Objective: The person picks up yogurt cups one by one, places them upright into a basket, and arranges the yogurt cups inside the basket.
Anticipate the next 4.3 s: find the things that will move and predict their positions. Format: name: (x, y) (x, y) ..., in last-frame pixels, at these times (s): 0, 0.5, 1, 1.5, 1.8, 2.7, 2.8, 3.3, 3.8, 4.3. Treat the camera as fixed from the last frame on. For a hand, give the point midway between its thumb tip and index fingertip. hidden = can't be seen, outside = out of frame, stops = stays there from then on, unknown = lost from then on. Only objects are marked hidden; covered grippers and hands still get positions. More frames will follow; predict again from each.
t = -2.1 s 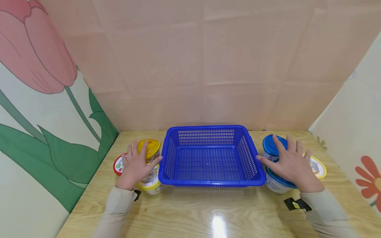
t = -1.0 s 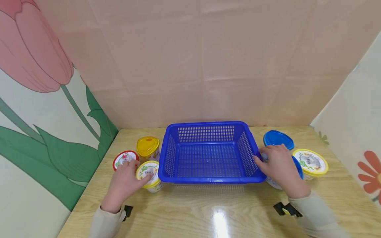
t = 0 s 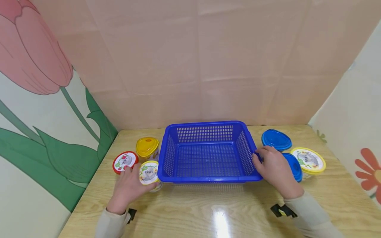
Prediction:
yogurt cup with round yellow-rimmed white lid: (151, 176) (151, 176) (151, 176) (151, 176) (151, 176) (150, 180) (149, 180) (144, 177) (136, 165) (144, 159)

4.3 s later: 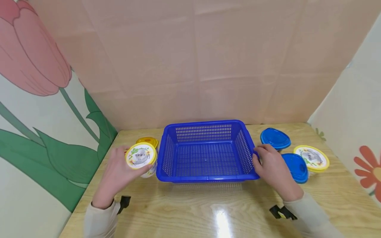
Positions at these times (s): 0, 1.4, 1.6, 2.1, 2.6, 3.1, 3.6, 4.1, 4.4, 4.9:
yogurt cup with round yellow-rimmed white lid: (142, 159) (174, 152) (174, 150) (173, 144) (175, 141) (177, 140) (180, 143) (180, 145) (180, 145) (181, 142)
left hand: (146, 157) (179, 149) (179, 148) (179, 140) (181, 139) (183, 136) (187, 139) stops

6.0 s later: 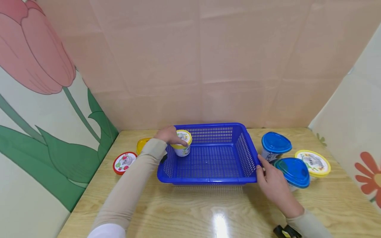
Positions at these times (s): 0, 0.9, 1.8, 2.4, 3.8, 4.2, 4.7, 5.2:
left hand: (188, 142) (189, 142) (189, 143) (189, 143) (174, 138) (157, 150) (136, 163) (133, 162)

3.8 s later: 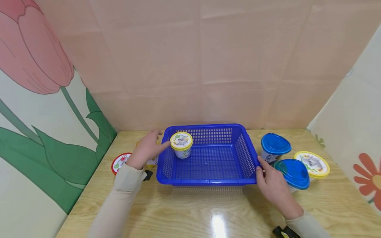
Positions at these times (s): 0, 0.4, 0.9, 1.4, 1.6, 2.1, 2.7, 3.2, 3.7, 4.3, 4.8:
yogurt cup with round red-rimmed white lid: (121, 164) (121, 164) (121, 164) (121, 164) (121, 164) (129, 166) (131, 166) (131, 166) (129, 166) (127, 164) (127, 163)
left hand: (173, 138) (155, 151) (134, 164) (131, 163) (131, 165) (132, 166) (132, 166) (133, 166) (131, 167) (129, 165) (128, 164)

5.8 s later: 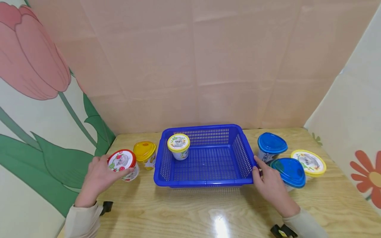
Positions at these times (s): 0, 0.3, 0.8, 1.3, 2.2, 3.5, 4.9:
yogurt cup with round red-rimmed white lid: (124, 164) (126, 163) (127, 162) (129, 160) (137, 156) (155, 152) (166, 154)
left hand: (128, 165) (130, 164) (132, 162) (133, 160) (142, 156) (160, 152) (172, 153)

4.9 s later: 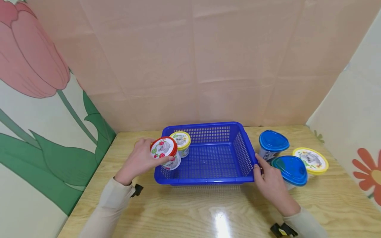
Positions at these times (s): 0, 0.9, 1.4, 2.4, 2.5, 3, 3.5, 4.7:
yogurt cup with round red-rimmed white lid: (166, 152) (169, 154) (170, 155) (174, 158) (174, 158) (175, 160) (177, 161) (179, 162)
left hand: (173, 152) (175, 154) (175, 154) (178, 157) (179, 157) (181, 159) (182, 161) (185, 161)

